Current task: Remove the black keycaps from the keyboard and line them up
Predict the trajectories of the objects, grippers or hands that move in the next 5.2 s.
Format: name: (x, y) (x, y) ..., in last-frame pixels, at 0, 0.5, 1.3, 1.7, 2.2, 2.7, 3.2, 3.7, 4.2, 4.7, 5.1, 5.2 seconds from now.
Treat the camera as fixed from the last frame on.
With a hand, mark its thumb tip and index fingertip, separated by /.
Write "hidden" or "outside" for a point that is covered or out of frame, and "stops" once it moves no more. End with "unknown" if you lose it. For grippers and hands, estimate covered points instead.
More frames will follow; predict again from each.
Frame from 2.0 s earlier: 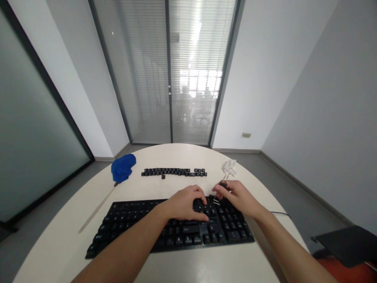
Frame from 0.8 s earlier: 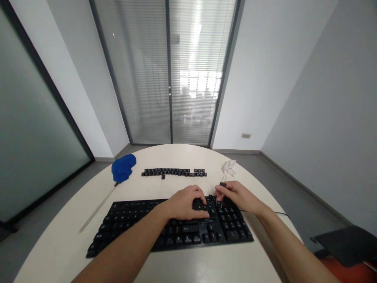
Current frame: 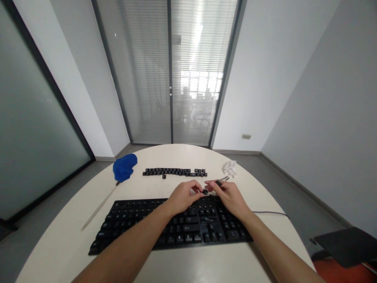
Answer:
wire keycap puller with black handle: (218, 183) (217, 183) (215, 190) (215, 190) (217, 173) (213, 172) (212, 173) (222, 165) (225, 187) (226, 190) (225, 186) (225, 185)
black keycap: (205, 192) (207, 194) (203, 189) (203, 189) (212, 176) (209, 174) stops
left hand: (204, 195)/(202, 192) (204, 197)/(209, 191) (202, 192)/(202, 187) (203, 193)/(201, 187) (204, 200)/(204, 192) (204, 202)/(203, 200) (203, 202)/(203, 201) (209, 216)/(211, 202) (205, 218)/(207, 206) stops
right hand: (210, 182)/(205, 185) (208, 182)/(208, 192) (208, 191)/(201, 186) (206, 192)/(201, 187) (214, 176)/(217, 176) (211, 175)/(215, 175) (210, 175)/(214, 175) (215, 164)/(219, 173) (220, 185)/(222, 194) (217, 195)/(219, 198) (218, 188)/(220, 200) (218, 187)/(220, 199)

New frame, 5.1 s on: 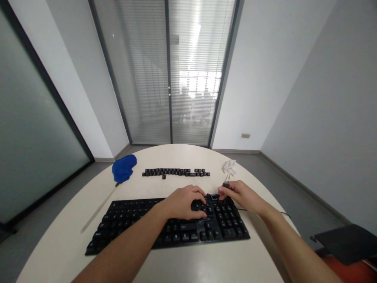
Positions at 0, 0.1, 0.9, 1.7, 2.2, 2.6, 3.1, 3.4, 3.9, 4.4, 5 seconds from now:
wire keycap puller with black handle: (226, 186) (225, 185) (216, 184) (217, 182) (214, 188) (213, 189) (222, 175) (219, 173) (216, 173) (216, 174) (228, 175)
black keycap: (222, 201) (221, 201) (202, 192) (206, 196) (201, 187) (202, 189) (218, 177) (215, 175) (212, 174) stops
left hand: (205, 217)/(207, 206) (205, 217)/(207, 207) (202, 196)/(202, 191) (207, 199)/(208, 195) (203, 191)/(201, 187) (204, 193)/(201, 188) (205, 206)/(204, 199) (204, 206)/(204, 199) (204, 207)/(205, 203) stops
right hand: (218, 188)/(221, 199) (218, 187)/(221, 199) (207, 183)/(202, 187) (208, 181)/(205, 183) (209, 189)/(203, 184) (207, 191)/(202, 188) (222, 178)/(221, 176) (218, 176)/(218, 174) (215, 175)/(215, 173) (214, 175)/(215, 170) (225, 176)/(223, 180)

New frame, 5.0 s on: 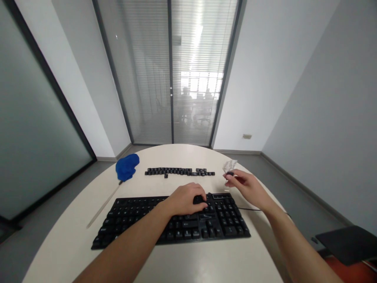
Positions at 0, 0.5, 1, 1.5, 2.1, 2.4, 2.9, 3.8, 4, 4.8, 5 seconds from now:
wire keycap puller with black handle: (230, 175) (228, 185) (233, 188) (232, 185) (224, 181) (218, 185) (219, 183) (218, 182) (219, 182) (217, 191) (217, 191)
black keycap: hidden hidden (227, 201) (227, 201) (211, 191) (205, 192) (205, 191) (207, 196) (207, 195) (204, 190) (204, 189)
left hand: (206, 205)/(205, 202) (206, 205)/(206, 203) (206, 205)/(206, 203) (206, 205)/(206, 202) (206, 201)/(205, 192) (205, 198)/(205, 191) (205, 195)/(206, 190) (208, 200)/(210, 196) (209, 199)/(211, 196) (205, 193)/(202, 189) (206, 193)/(202, 188)
right hand: (226, 176)/(225, 179) (225, 189)/(224, 192) (228, 192)/(228, 198) (225, 188)/(227, 198) (216, 184)/(213, 188) (210, 187)/(205, 189) (212, 185)/(207, 188) (211, 184)/(209, 185) (213, 183)/(209, 181) (209, 192)/(204, 188) (209, 192)/(204, 188)

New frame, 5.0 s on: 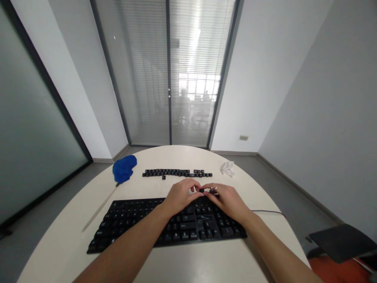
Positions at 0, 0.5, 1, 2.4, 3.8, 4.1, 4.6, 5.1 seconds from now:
wire keycap puller with black handle: (214, 193) (228, 177) (221, 175) (227, 166) (236, 188) (234, 190) (235, 187) (236, 183)
black keycap: (201, 190) (222, 178) (217, 177) (214, 175) stops
left hand: (203, 194)/(200, 190) (203, 205)/(204, 201) (202, 206)/(205, 200) (202, 207)/(205, 201) (209, 218)/(206, 205) stops
right hand: (207, 193)/(202, 189) (226, 179)/(226, 177) (220, 178)/(219, 176) (221, 165)/(222, 171) (228, 191)/(228, 195) (226, 195)/(228, 199) (227, 189)/(228, 199) (229, 185)/(229, 196)

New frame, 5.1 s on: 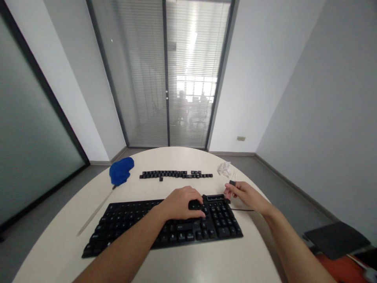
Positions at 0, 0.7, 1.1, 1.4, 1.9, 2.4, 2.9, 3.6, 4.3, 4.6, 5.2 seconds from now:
black keyboard: (164, 222) (164, 222) (164, 222) (164, 222) (164, 222) (164, 222) (164, 222) (164, 222) (164, 222) (164, 223) (195, 225)
wire keycap puller with black handle: (233, 183) (213, 187) (214, 185) (214, 185) (216, 185) (211, 195) (224, 178) (219, 175) (223, 170) (200, 189) (218, 206)
black keycap: (227, 200) (200, 196) (201, 195) (203, 197) (200, 193) (200, 193) (218, 179) (215, 176) stops
left hand: (206, 217)/(203, 206) (200, 199)/(199, 193) (201, 198)/(202, 194) (203, 200)/(206, 197) (201, 198)/(201, 193) (201, 199)/(197, 193) (204, 212)/(204, 206) (203, 212)/(202, 209) (194, 199)/(199, 201) (184, 183)/(190, 180) (175, 172)/(176, 166)
right hand: (225, 185)/(225, 196) (205, 187)/(199, 190) (206, 187)/(202, 190) (206, 186)/(202, 189) (209, 185)/(205, 184) (203, 197)/(199, 193) (220, 179)/(220, 177) (217, 176)/(216, 175) (219, 170)/(218, 171) (195, 186)/(190, 184) (212, 205)/(206, 196)

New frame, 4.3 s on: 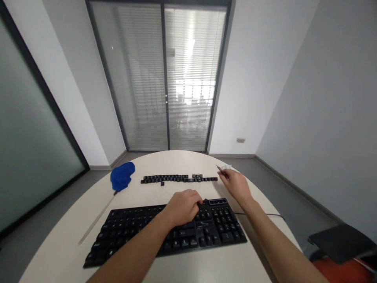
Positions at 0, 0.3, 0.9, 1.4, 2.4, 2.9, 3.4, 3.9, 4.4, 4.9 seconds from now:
black keyboard: (167, 229) (166, 229) (198, 230) (219, 225) (218, 218) stops
wire keycap puller with black handle: (224, 173) (202, 194) (220, 210) (220, 196) (166, 196) (163, 197) (162, 199) (162, 196) (159, 205) (159, 205)
left hand: (196, 203)/(202, 205) (186, 187)/(191, 185) (177, 176)/(178, 171) (161, 196)/(165, 193) (149, 201)/(152, 202) (150, 205)/(153, 206) (154, 207)/(159, 205) (154, 210)/(162, 203) (156, 208)/(160, 206) (155, 209)/(159, 207)
right hand: (220, 173)/(220, 175) (197, 190)/(192, 189) (214, 209)/(208, 201) (212, 193)/(208, 190) (159, 198)/(157, 196) (156, 200)/(154, 203) (156, 202)/(157, 209) (156, 200)/(158, 206) (153, 212)/(154, 215) (153, 211)/(152, 215)

